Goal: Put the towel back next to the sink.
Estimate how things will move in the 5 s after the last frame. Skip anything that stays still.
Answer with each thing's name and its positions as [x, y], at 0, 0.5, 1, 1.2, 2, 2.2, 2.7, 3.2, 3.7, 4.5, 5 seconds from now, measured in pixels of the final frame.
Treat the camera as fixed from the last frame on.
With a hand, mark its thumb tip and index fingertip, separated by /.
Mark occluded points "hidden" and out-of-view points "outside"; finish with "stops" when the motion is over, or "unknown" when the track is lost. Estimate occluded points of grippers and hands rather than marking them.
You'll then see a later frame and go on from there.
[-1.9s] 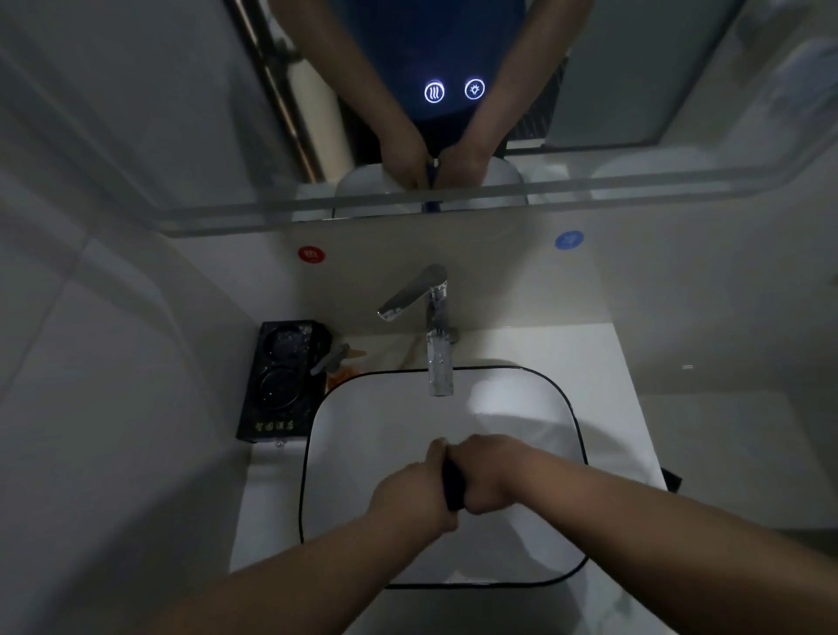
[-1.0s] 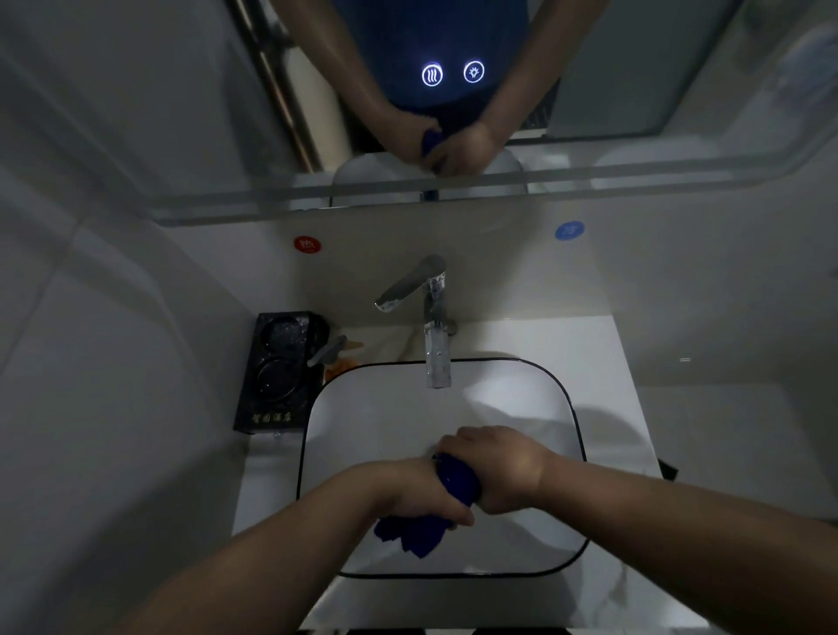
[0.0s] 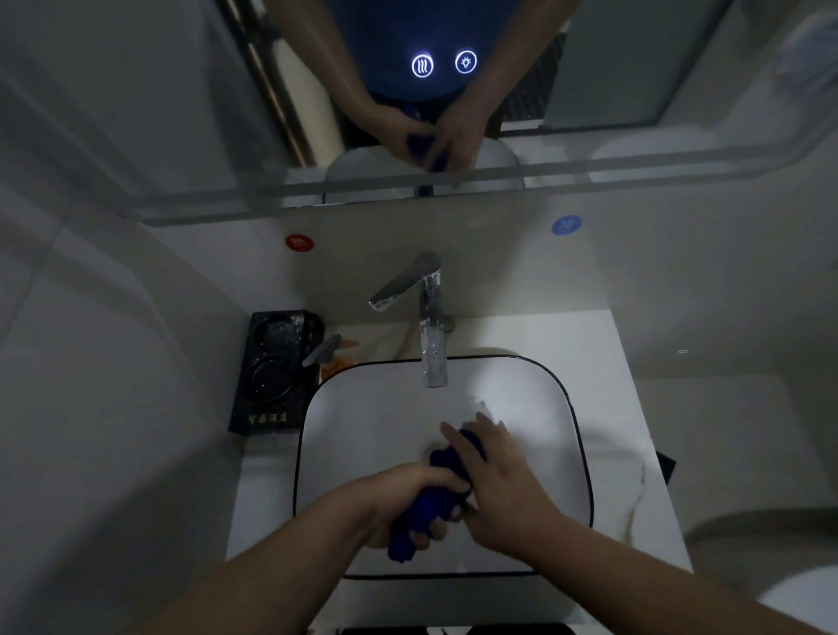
blue towel: [436, 496] [452, 491] [455, 486] [440, 475] [456, 504] [460, 502] [446, 471] [457, 477] [441, 445] [454, 489] [449, 451]
left hand: [469, 492]/[463, 502] [476, 514]/[463, 508] [466, 512]/[457, 499] [461, 500]/[452, 489] [471, 525]/[463, 528] [465, 525]/[454, 528] [429, 470]/[432, 444] [451, 476]/[454, 452] [450, 451]/[441, 457] [461, 529]/[443, 521] [448, 465]/[439, 443]
right hand: [457, 504]/[446, 431] [488, 492]/[458, 457] [470, 498]/[457, 457] [468, 466]/[464, 399] [482, 508]/[454, 468] [476, 498]/[451, 456] [466, 482]/[462, 469] [464, 516]/[465, 503] [492, 467]/[485, 401] [480, 499]/[436, 453] [463, 476]/[467, 465]

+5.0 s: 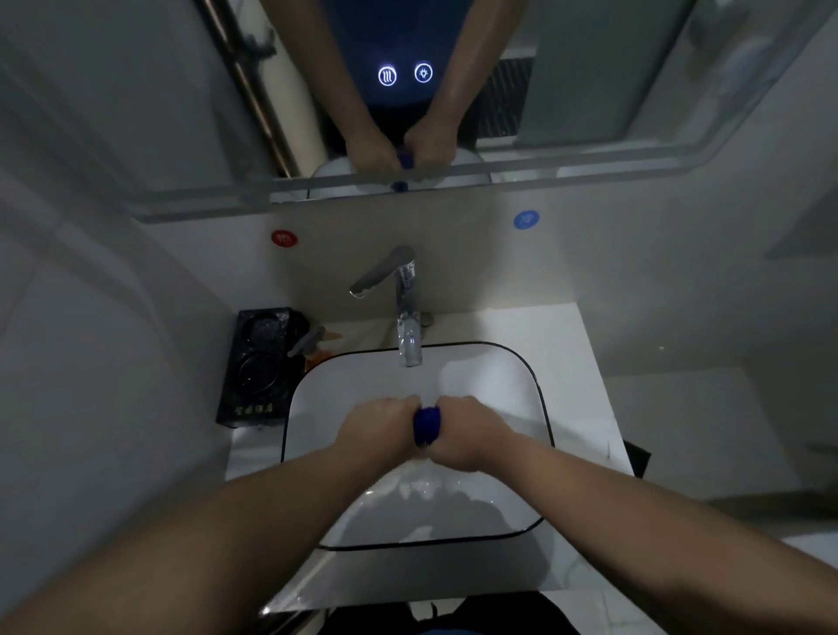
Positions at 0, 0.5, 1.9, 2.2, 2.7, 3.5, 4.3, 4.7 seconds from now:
blue towel: [426, 424] [446, 406] [430, 504] [490, 608] [486, 541] outside outside outside
left hand: [424, 438]/[416, 418] [440, 411]/[427, 397] [385, 417]/[372, 397] [544, 472]/[550, 479] [304, 408]/[366, 502] [511, 532]/[557, 510] outside unknown
right hand: [438, 444]/[441, 434] [455, 447]/[446, 419] [525, 487]/[530, 480] [508, 509]/[481, 473] [558, 540]/[536, 532] [583, 603]/[554, 504] outside/[528, 576] outside/[477, 573]

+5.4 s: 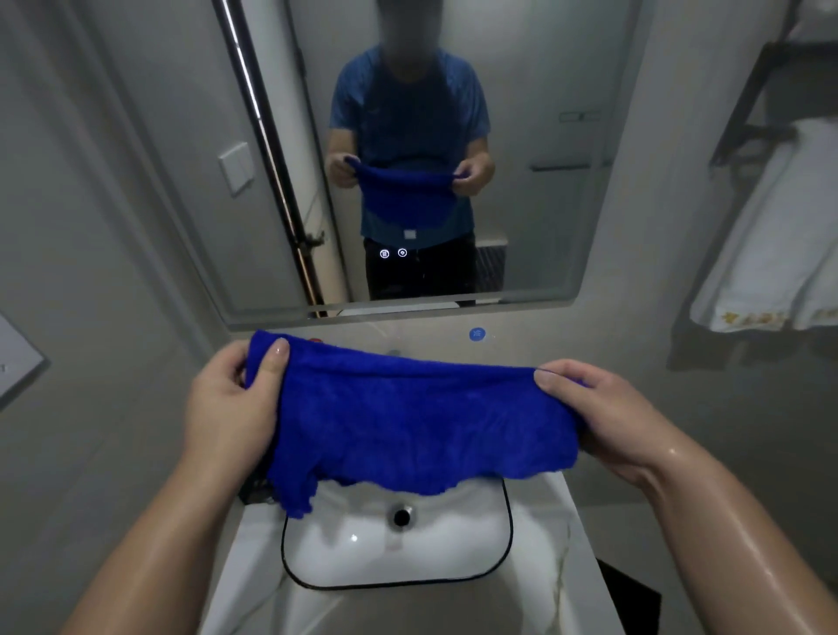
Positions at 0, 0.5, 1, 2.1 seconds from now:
blue towel: [411, 422] [430, 478] [407, 417] [535, 406]
left hand: [281, 338]/[289, 351] [421, 397]/[422, 410] [370, 376]/[389, 363] [508, 384]/[504, 381]
right hand: [532, 376]/[526, 385] [435, 396]/[437, 392] [429, 391]/[428, 390] [550, 387]/[549, 383]

